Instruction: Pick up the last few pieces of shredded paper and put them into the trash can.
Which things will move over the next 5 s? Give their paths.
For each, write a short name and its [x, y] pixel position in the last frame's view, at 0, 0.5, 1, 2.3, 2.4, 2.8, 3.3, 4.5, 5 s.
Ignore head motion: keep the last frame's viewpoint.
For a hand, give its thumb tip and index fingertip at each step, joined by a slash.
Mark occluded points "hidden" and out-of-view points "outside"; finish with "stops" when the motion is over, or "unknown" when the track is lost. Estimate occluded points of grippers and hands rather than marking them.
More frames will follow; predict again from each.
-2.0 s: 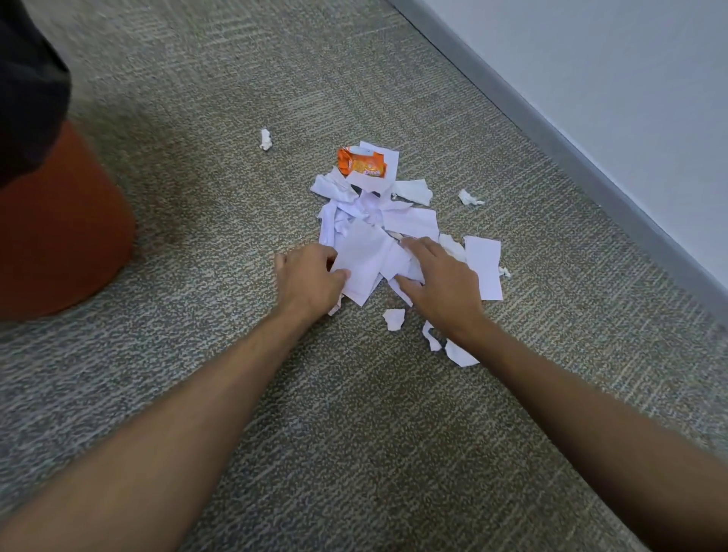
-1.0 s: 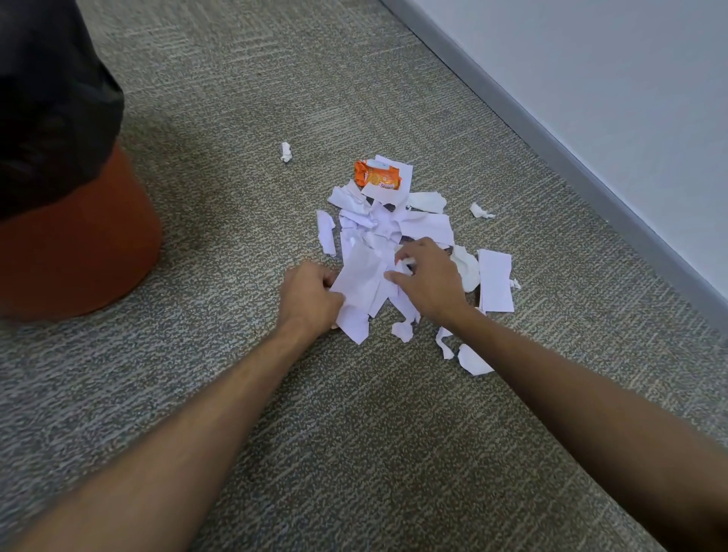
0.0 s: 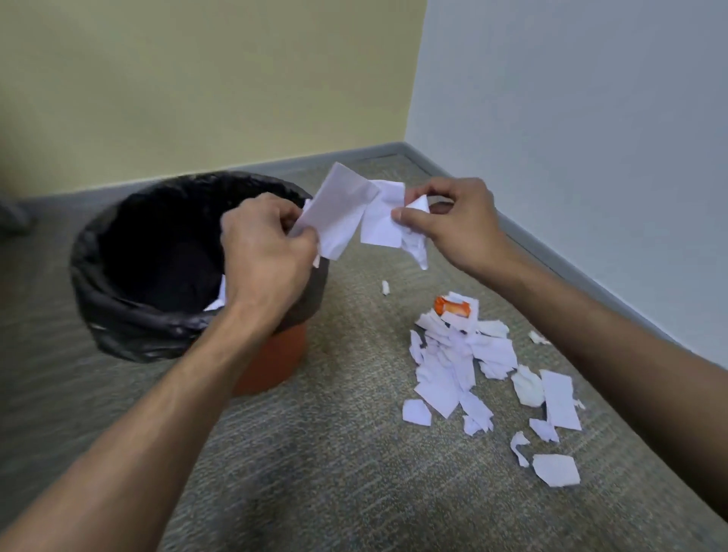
small white paper scraps: [416, 412] [416, 412] [416, 412] [434, 387] [426, 370] [426, 322] [272, 239] hidden hidden
small white paper scraps: [477, 412] [477, 412] [477, 412] [493, 393] [494, 387] [517, 334] [321, 198] hidden hidden
left hand: [303, 230]/[310, 227] [208, 245]/[192, 220] [393, 346]/[390, 342] [439, 396]/[436, 390] [441, 395]/[441, 394] [440, 345]/[439, 345] [265, 226]/[262, 229] [518, 440]/[498, 435] [513, 426]/[501, 425]
right hand: [398, 214]/[405, 211] [259, 192]/[260, 204] [439, 309]/[439, 306] [485, 401]/[496, 413] [485, 394]/[493, 401] [497, 342]/[501, 338] [306, 209]/[321, 192] [561, 466]/[566, 439] [551, 469]/[553, 461]

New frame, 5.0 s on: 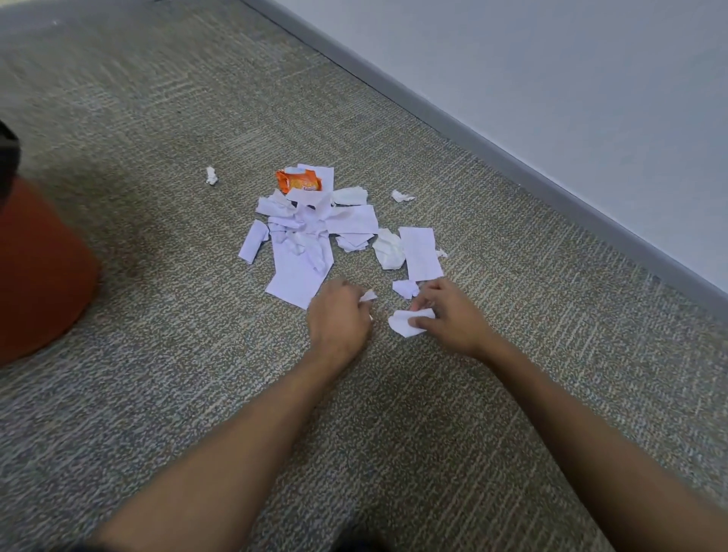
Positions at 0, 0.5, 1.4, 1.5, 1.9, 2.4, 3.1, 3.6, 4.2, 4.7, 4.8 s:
rounded white paper scrap: [409, 322] [394, 300] [368, 265] [345, 232] outside hidden hidden hidden hidden hidden hidden
torn white paper pieces: [293, 285] [300, 285] [297, 271] [274, 241] outside hidden hidden hidden hidden hidden hidden
white paper strip: [254, 241] [254, 241] [254, 241] [254, 241] [254, 241] [254, 241] [254, 241] [254, 241] [272, 238] [197, 124] [148, 87]
bunch of large white paper pieces: [353, 220] [353, 220] [353, 220] [353, 220] [353, 220] [353, 220] [353, 220] [353, 220] [341, 210] [281, 137] [245, 103]
left hand: [369, 294]/[359, 297] [287, 285]/[277, 278] [294, 261]/[288, 261] [270, 235]/[264, 233] outside outside [238, 233]/[237, 231] [290, 242]/[251, 217] [259, 248]/[273, 243] [202, 133]/[204, 131] [150, 93]/[153, 90]
right hand: [412, 324]/[413, 315] [396, 300]/[397, 294] [371, 265]/[377, 259] [353, 234]/[359, 224] [20, 19]/outside outside [346, 211]/[349, 195] [347, 252]/[346, 201] [354, 220]/[360, 222] [295, 150]/[289, 128] [258, 117]/[257, 85]

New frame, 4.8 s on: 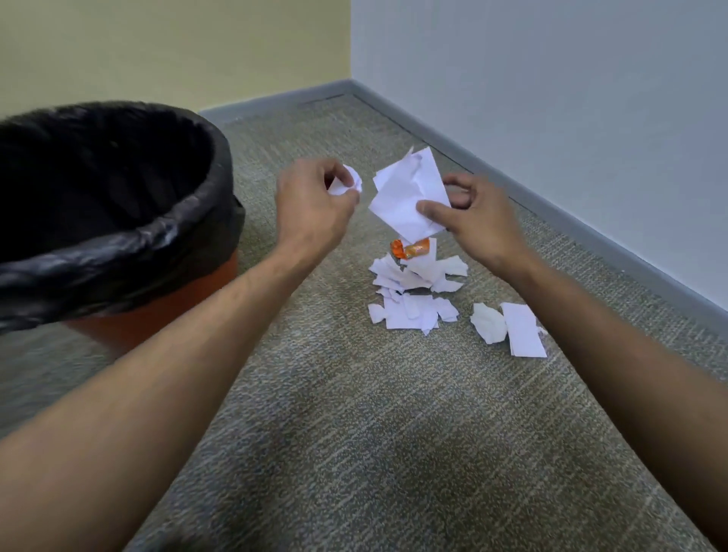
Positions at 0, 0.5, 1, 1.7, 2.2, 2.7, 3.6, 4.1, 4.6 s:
white paper strip: [346, 181] [73, 108] hidden hidden hidden hidden hidden hidden hidden
bunch of large white paper pieces: [409, 195] [171, 102] hidden hidden hidden hidden hidden hidden hidden
flat white paper piece: [409, 313] [409, 313] [409, 313] [409, 313] [423, 311] [414, 294] [339, 194] [79, 151] hidden
crumpled tissue and paper bunch: [508, 327] [508, 327] [508, 327] [497, 322] [484, 315] [451, 299] [408, 207] [57, 55] hidden
left hand: [352, 187]/[354, 184] [73, 91]/[68, 78] [185, 166]/[167, 131] [409, 337]/[401, 306] [415, 326]/[414, 312] [398, 298]/[399, 290] [311, 184]/[317, 156] outside [249, 227]/[237, 233]
right hand: [421, 206]/[422, 183] [196, 114]/[207, 70] [273, 179]/[271, 157] [489, 341]/[501, 306] [481, 322]/[480, 299] [445, 305]/[445, 294] [393, 202]/[415, 207] [80, 84]/[97, 53] [311, 189]/[319, 177]

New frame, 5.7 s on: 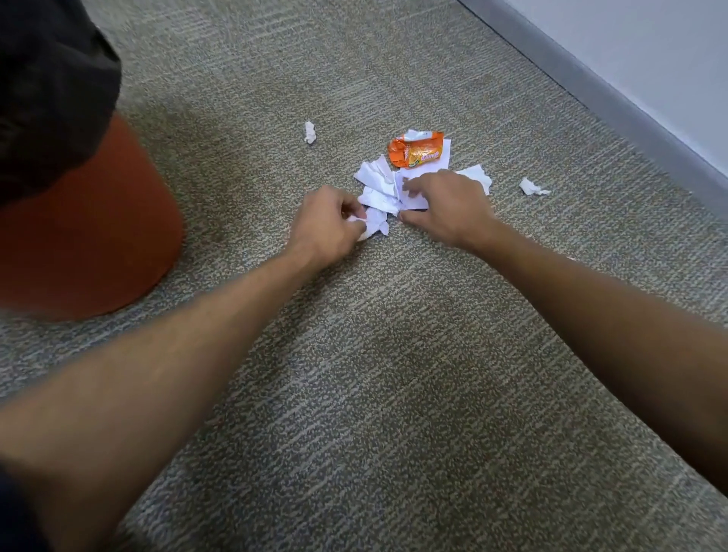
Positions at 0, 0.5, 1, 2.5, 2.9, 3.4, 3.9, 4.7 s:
bunch of white paper scraps: [373, 205] [388, 203] [384, 154] hidden hidden hidden hidden hidden
torn white paper pieces: [413, 196] [426, 193] [436, 163] hidden hidden hidden hidden hidden
small crumpled paper scrap: hidden hidden [390, 200] [390, 200] [390, 200] [390, 200] [393, 197] [285, 46]
thin white tissue scraps: [578, 282] [578, 282] [578, 282] [578, 282] [578, 282] [553, 263] [475, 200] [380, 7]
left hand: [361, 221]/[364, 214] [380, 209]/[386, 208] [369, 162]/[376, 158] [112, 68]/[116, 116] [363, 230]/[366, 229] [414, 224]/[364, 183] [408, 204]/[389, 189] [304, 46]/[297, 45]
right hand: [400, 209]/[406, 184] [423, 199]/[427, 188] [430, 172]/[438, 179] [305, 25]/[307, 34] [537, 219]/[537, 212] [549, 264]/[553, 253] [467, 216]/[467, 209] [395, 80]/[388, 67]

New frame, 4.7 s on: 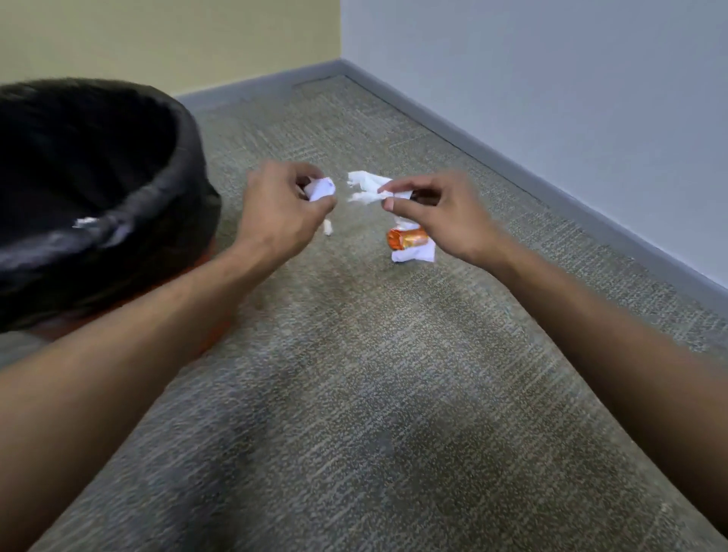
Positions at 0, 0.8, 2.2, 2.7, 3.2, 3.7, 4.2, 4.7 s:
orange snack wrapper: [407, 237] [407, 237] [417, 242] [346, 216] [350, 235] [351, 236] [260, 75] [3, 96]
folded white paper square: [420, 249] [420, 249] [420, 249] [415, 241] [402, 243] [395, 225] [330, 78] [75, 88]
left hand: [332, 188]/[327, 186] [104, 140]/[101, 113] [417, 252]/[410, 232] [354, 219]/[336, 218] [352, 236]/[340, 238] [352, 239]/[342, 240] [264, 77]/[256, 88] [18, 98]/outside
right hand: [384, 203]/[380, 195] [214, 123]/[214, 87] [491, 255]/[491, 255] [412, 240]/[415, 238] [396, 247]/[401, 239] [397, 231]/[400, 222] [340, 64]/[341, 46] [67, 52]/[55, 33]

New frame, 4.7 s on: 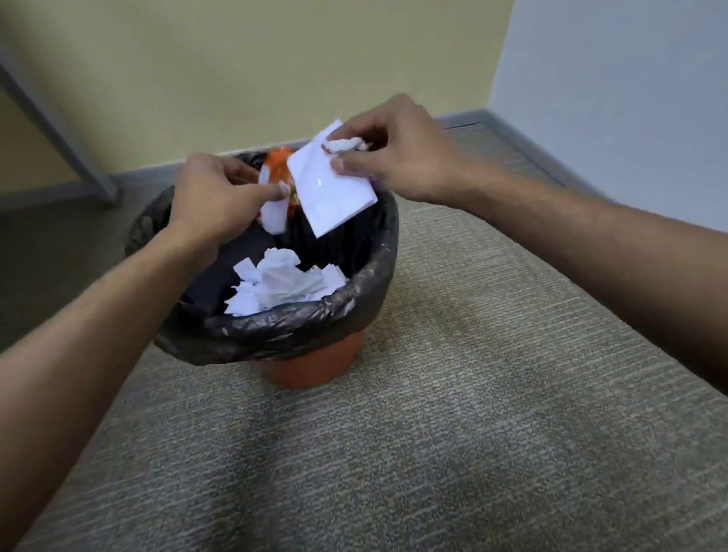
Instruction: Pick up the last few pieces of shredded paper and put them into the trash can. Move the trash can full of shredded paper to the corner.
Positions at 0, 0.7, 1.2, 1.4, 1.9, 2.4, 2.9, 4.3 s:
orange trash can with black liner: [273, 279] [260, 231] outside outside hidden hidden outside [501, 35]
orange snack wrapper: [280, 180] [385, 142] stops
left hand: [291, 185]/[270, 187] [162, 218]/[154, 219] outside outside unknown
right hand: [339, 160]/[331, 143] [379, 192]/[380, 199] outside outside unknown

